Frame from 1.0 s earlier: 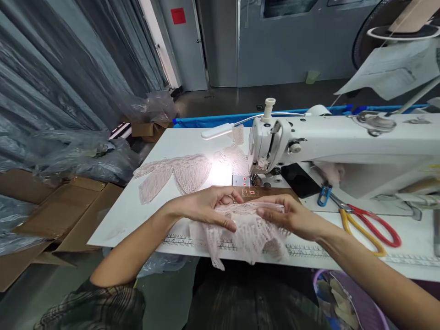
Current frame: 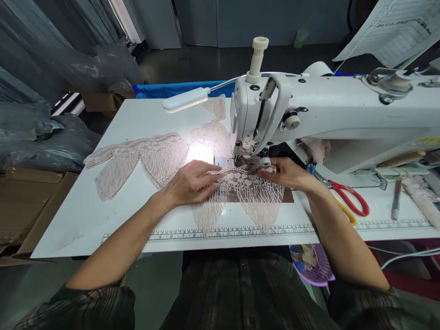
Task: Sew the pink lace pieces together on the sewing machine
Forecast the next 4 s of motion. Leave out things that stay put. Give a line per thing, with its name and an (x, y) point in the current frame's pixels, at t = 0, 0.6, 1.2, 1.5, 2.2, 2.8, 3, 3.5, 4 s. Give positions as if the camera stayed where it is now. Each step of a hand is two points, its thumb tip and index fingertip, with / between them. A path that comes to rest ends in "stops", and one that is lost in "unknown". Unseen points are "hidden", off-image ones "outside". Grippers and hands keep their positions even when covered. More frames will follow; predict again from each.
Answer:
pink lace piece: (241, 191) (226, 194) (214, 196) (216, 193) (219, 195) stops
left hand: (220, 188)/(222, 179) (208, 175)/(218, 172) (213, 184)/(210, 166) (214, 184)/(208, 164) (219, 188)/(211, 166) (219, 226)/(218, 212) (219, 226)/(217, 226) (214, 214)/(217, 216) (216, 217)/(220, 220)

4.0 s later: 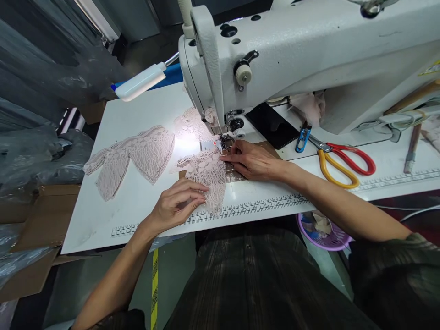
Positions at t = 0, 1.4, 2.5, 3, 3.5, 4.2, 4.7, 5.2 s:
pink lace piece: (208, 177) (210, 189) (210, 183) stops
left hand: (203, 200)/(207, 203) (219, 168)/(222, 159) (220, 166)/(222, 150) stops
right hand: (232, 164)/(220, 163) (234, 174)/(220, 174) (233, 165)/(223, 165) (233, 163)/(223, 162) (235, 166)/(222, 160) (235, 166)/(222, 163) stops

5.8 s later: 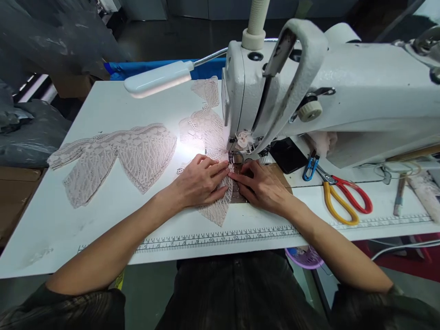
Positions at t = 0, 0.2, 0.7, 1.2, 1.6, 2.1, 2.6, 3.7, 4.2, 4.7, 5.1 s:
pink lace piece: (217, 200) (218, 196) (220, 187) (215, 177) (213, 165) (211, 166) (214, 165) (213, 164) (211, 163) stops
left hand: (228, 188)/(229, 173) (229, 184)/(229, 169) (229, 175)/(229, 161) (218, 161)/(219, 149) (221, 205)/(218, 202) (224, 199)/(223, 190) (209, 185)/(226, 186) (223, 190)/(228, 190) (221, 192)/(229, 193) (221, 192)/(227, 189) (224, 187)/(228, 183)
right hand: (240, 186)/(228, 176) (238, 182)/(229, 172) (239, 181)/(230, 173) (247, 177)/(235, 166) (251, 173)/(240, 169) (229, 202)/(229, 198) (238, 200)/(228, 197) (244, 179)/(230, 175) (244, 183)/(229, 179) (242, 182)/(230, 175) (242, 180)/(229, 170)

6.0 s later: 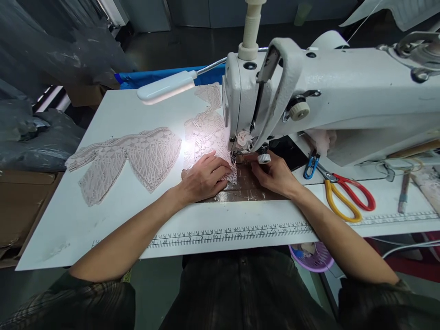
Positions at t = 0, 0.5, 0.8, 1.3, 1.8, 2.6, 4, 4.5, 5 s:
pink lace piece: (213, 152) (214, 151) (215, 152) (214, 154) (213, 148) (210, 145) (210, 139) (208, 138) (207, 131)
left hand: (227, 177)/(231, 176) (228, 173)/(227, 174) (230, 178)/(230, 179) (230, 181)/(229, 184) (231, 186)/(230, 184) (228, 181)/(231, 174) (230, 180)/(231, 164) (228, 175)/(229, 162) unknown
right hand: (254, 166)/(242, 164) (253, 167)/(243, 167) (252, 169)/(240, 165) (247, 177)/(233, 171) (245, 180)/(232, 173) (245, 177)/(232, 168) (250, 159)/(247, 165) (252, 166)/(253, 169) (249, 170)/(243, 160)

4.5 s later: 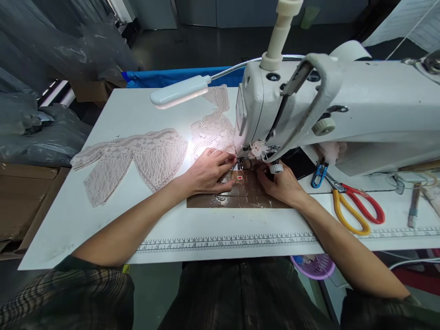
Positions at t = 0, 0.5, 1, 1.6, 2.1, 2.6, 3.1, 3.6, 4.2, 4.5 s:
pink lace piece: (216, 141) (215, 134) (214, 127) stops
pink lace piece: (132, 154) (132, 154) (132, 154) (136, 161) (134, 156) (128, 165) (119, 179) (221, 241) (243, 195) (242, 194)
right hand: (260, 172)/(260, 174) (256, 176)/(250, 165) (253, 178)/(249, 165) (243, 199)/(231, 191) (170, 184)/(161, 170) (169, 186)/(155, 176) (167, 222)/(164, 163) (227, 317)/(241, 287) (262, 183)/(267, 179) (267, 179)/(269, 172)

